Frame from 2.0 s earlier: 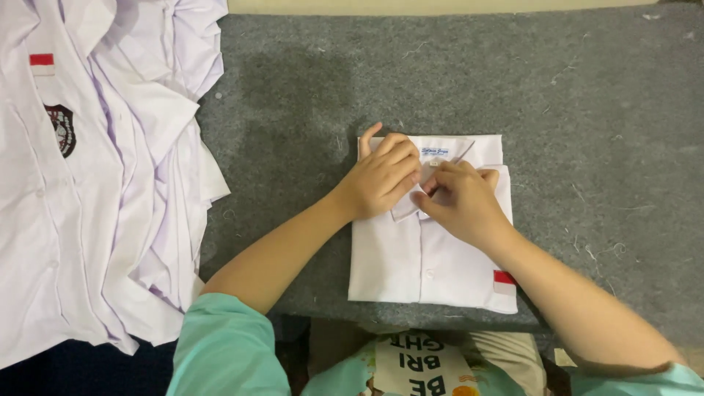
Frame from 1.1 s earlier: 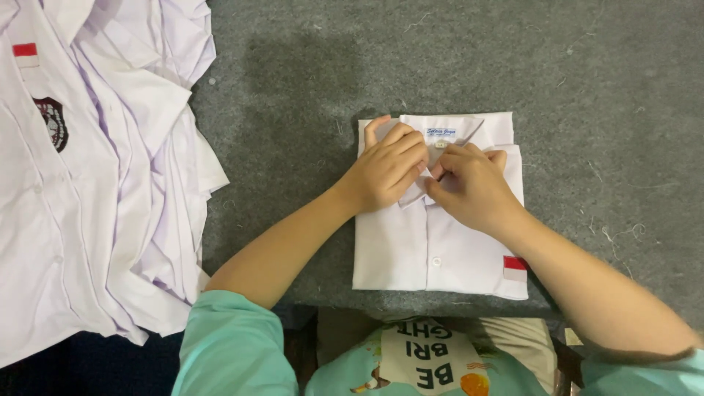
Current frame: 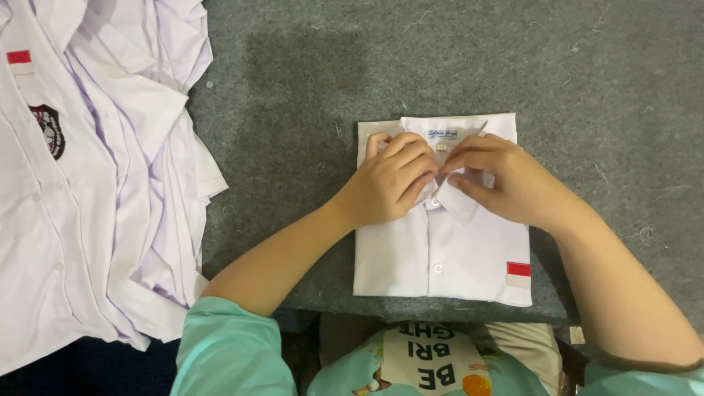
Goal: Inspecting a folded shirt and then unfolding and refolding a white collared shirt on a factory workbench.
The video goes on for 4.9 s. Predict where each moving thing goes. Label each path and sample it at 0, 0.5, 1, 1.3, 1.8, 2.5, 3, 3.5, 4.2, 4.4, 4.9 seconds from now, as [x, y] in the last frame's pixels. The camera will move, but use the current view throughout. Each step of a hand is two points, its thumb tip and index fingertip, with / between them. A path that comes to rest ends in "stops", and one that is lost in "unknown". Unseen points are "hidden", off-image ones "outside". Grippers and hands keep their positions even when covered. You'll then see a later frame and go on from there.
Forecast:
left hand: [430, 172]/[429, 177] [428, 171]/[426, 168] [471, 306]/[499, 250] [471, 308]/[501, 252] [393, 130]/[392, 113] [398, 116]/[399, 114] [405, 112]/[406, 120] [408, 111]/[406, 124] [470, 303]/[497, 244] stops
right hand: [451, 182]/[440, 176] [474, 148]/[468, 143] [450, 161]/[456, 157] [465, 140]/[465, 138] [540, 96]/[556, 75] [472, 122]/[474, 126] [474, 111]/[477, 129] [475, 107]/[475, 127] [510, 94]/[504, 103] [491, 151]/[476, 190] [530, 86]/[507, 115]

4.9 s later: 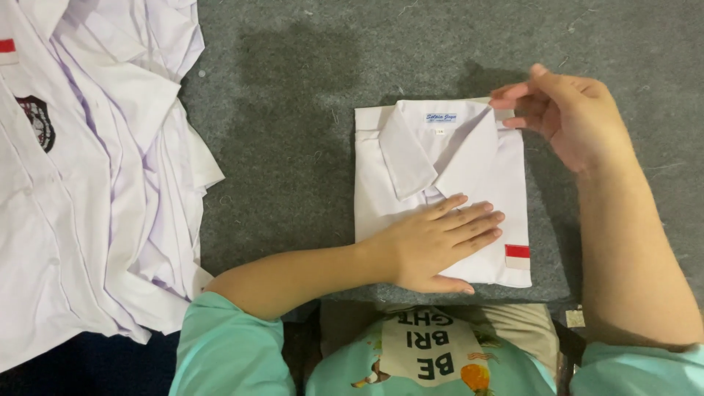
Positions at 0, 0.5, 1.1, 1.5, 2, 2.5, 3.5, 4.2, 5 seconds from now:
folded white collared shirt: [441, 194] [440, 193] [434, 194] [435, 193] [437, 195] [433, 197] hidden outside outside
left hand: [470, 292]/[500, 231] [475, 287]/[498, 235] [351, 82]/[366, 80] [389, 121]/[399, 144] [379, 163]/[349, 184] [362, 192]/[351, 196] unknown
right hand: [532, 69]/[509, 99] [510, 80]/[491, 99] [449, 159]/[438, 177] [473, 123]/[465, 150] [528, 107]/[528, 126] [519, 197]/[521, 189] unknown

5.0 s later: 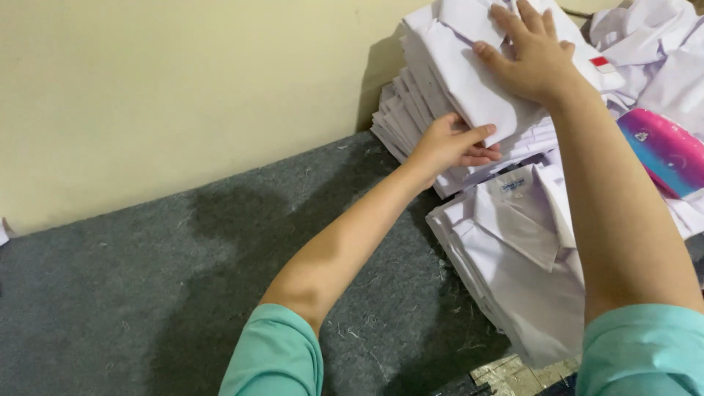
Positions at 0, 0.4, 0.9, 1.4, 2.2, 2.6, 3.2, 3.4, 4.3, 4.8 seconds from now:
white shirt with crest and flag patch: outside outside outside outside outside [162, 320] [251, 305] [247, 306] [218, 180] [229, 240]
left hand: [495, 127]/[486, 126] [463, 264]/[466, 267] [240, 367]/[247, 354] outside outside outside outside outside outside outside
right hand: [478, 47]/[493, 11] [472, 63]/[495, 10] [254, 275]/[240, 231] outside outside [200, 253]/[210, 248] [351, 291]/[409, 285] [360, 281]/[382, 286] unknown

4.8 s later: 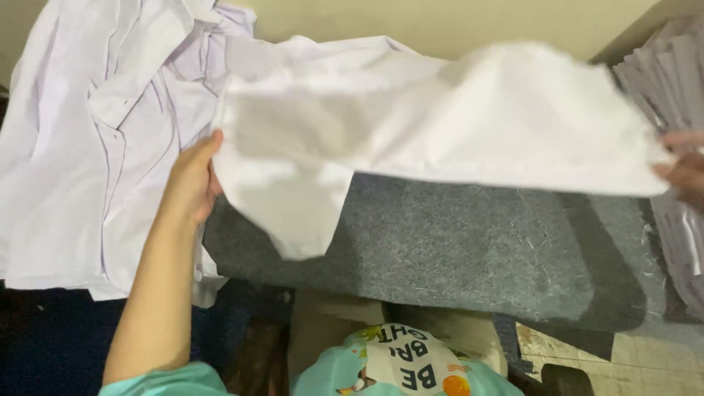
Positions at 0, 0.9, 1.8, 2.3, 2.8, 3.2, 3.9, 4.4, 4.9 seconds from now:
white shirt with crest and flag patch: [424, 116] [422, 171] [425, 172] [427, 173] stops
left hand: [221, 135]/[235, 132] [255, 250]/[254, 238] [300, 281]/[309, 288] [295, 276]/[302, 285] [298, 278]/[308, 297] [269, 318]/[256, 321] [318, 94]/[292, 70] [290, 44]/[276, 32] [269, 86]/[268, 80]
right hand: [657, 167]/[663, 144] [598, 289]/[633, 233] [366, 325]/[373, 286] [346, 285]/[344, 276] [345, 297]/[352, 270] [363, 310]/[357, 308] [561, 138]/[565, 140] [642, 68]/[634, 79] [639, 194]/[633, 180]

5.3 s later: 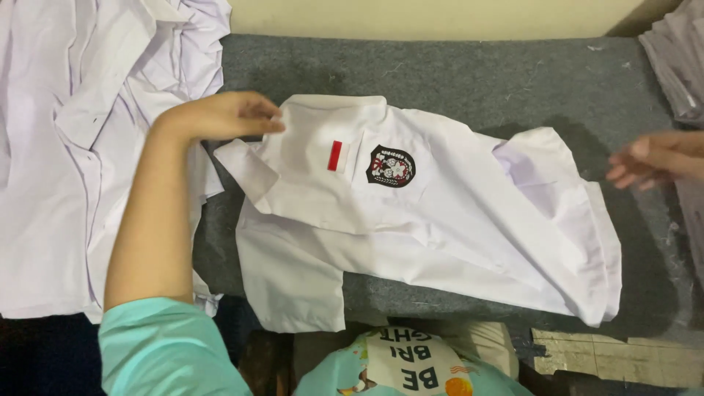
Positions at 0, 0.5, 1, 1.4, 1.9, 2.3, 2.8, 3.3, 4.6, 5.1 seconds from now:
white shirt with crest and flag patch: [424, 215] [439, 207] [435, 199] [441, 186] [435, 165] [434, 172] [434, 159] [427, 160] [421, 168] [414, 163]
left hand: [283, 126]/[280, 119] [336, 103]/[308, 108] [305, 51]/[277, 62] [307, 41]/[306, 44] [303, 17]/[291, 24] [293, 32]/[284, 40] [363, 144]/[356, 113] [333, 135]/[339, 114] [234, 119]/[228, 114] [223, 112]/[238, 121]
right hand: [620, 152]/[607, 169] [614, 98]/[614, 110] [601, 94]/[603, 99] [622, 57]/[624, 78] [592, 57]/[609, 82] [589, 68]/[600, 90] [537, 152]/[549, 121] [584, 162]/[571, 148] [559, 204]/[568, 182] [507, 159]/[510, 141]

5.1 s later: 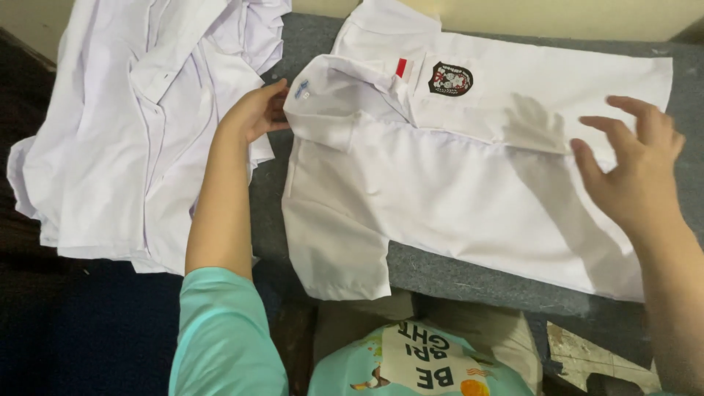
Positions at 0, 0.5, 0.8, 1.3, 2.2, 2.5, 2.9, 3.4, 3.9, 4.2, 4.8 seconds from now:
white shirt with crest and flag patch: [468, 148] [473, 152] [470, 147] [470, 147] [458, 143] [461, 145] [454, 145] [447, 140] [441, 139] [442, 137] [445, 135]
left hand: [287, 80]/[297, 92] [308, 86]/[304, 82] [310, 82]/[297, 73] [295, 84]/[290, 78] [297, 88]/[299, 76] [290, 92]/[291, 78] [280, 77]/[280, 77] [286, 71]/[268, 86] [296, 99]/[292, 119] [273, 55]/[291, 88] [286, 88]/[295, 88]
right hand: [575, 145]/[582, 126] [340, 162]/[329, 136] [334, 147]/[337, 145] [371, 90]/[362, 99] [376, 76]/[389, 45] [364, 71]/[366, 57] [359, 87]/[355, 85] [344, 23]/[343, 26] [368, 59]/[349, 33] [334, 146]/[328, 108] [340, 134]/[338, 118]

